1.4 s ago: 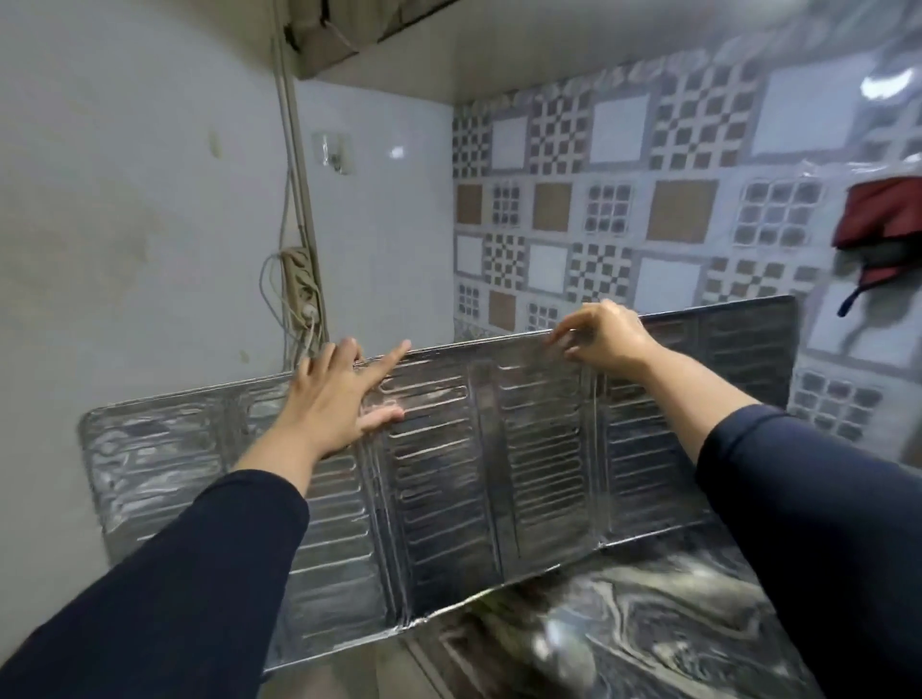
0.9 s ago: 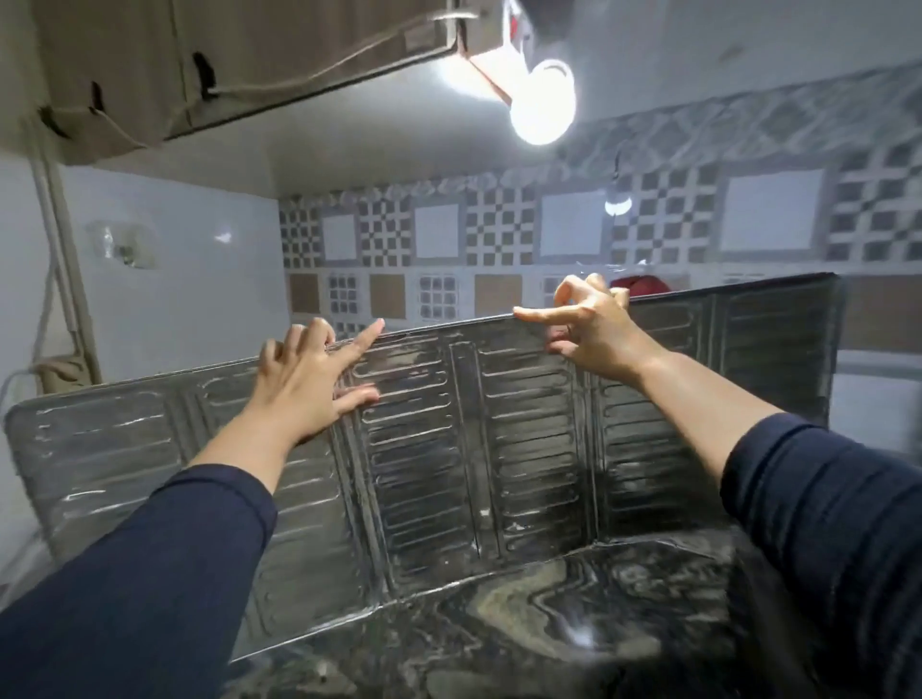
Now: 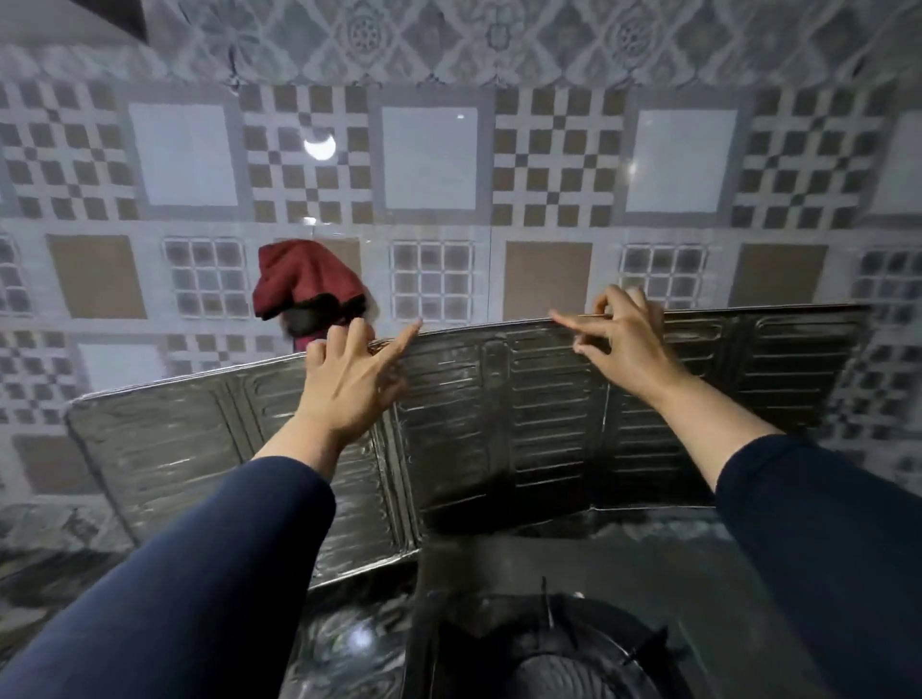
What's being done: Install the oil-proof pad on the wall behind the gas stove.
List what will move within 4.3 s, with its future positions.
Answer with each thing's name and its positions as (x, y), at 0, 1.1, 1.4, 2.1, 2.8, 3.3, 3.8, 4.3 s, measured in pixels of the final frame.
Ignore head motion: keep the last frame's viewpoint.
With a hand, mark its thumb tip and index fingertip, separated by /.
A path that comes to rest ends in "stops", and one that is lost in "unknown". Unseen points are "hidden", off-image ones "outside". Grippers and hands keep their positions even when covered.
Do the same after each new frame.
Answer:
folding silver foil splash guard: (500, 429) (531, 480) (539, 485) (530, 483) (526, 489) stops
left hand: (401, 387)/(414, 320) (369, 405)/(417, 379) (419, 413)/(438, 397) (409, 423)/(426, 416) (431, 420)/(428, 408) (429, 419)/(426, 409) (436, 431)/(436, 418) (427, 418)/(428, 412)
right hand: (577, 347)/(558, 307) (517, 401)/(487, 392) (546, 403)/(506, 393) (527, 390)/(488, 383) (527, 408)/(487, 388) (518, 410)/(482, 390) (533, 410)/(482, 391) (497, 423)/(476, 389)

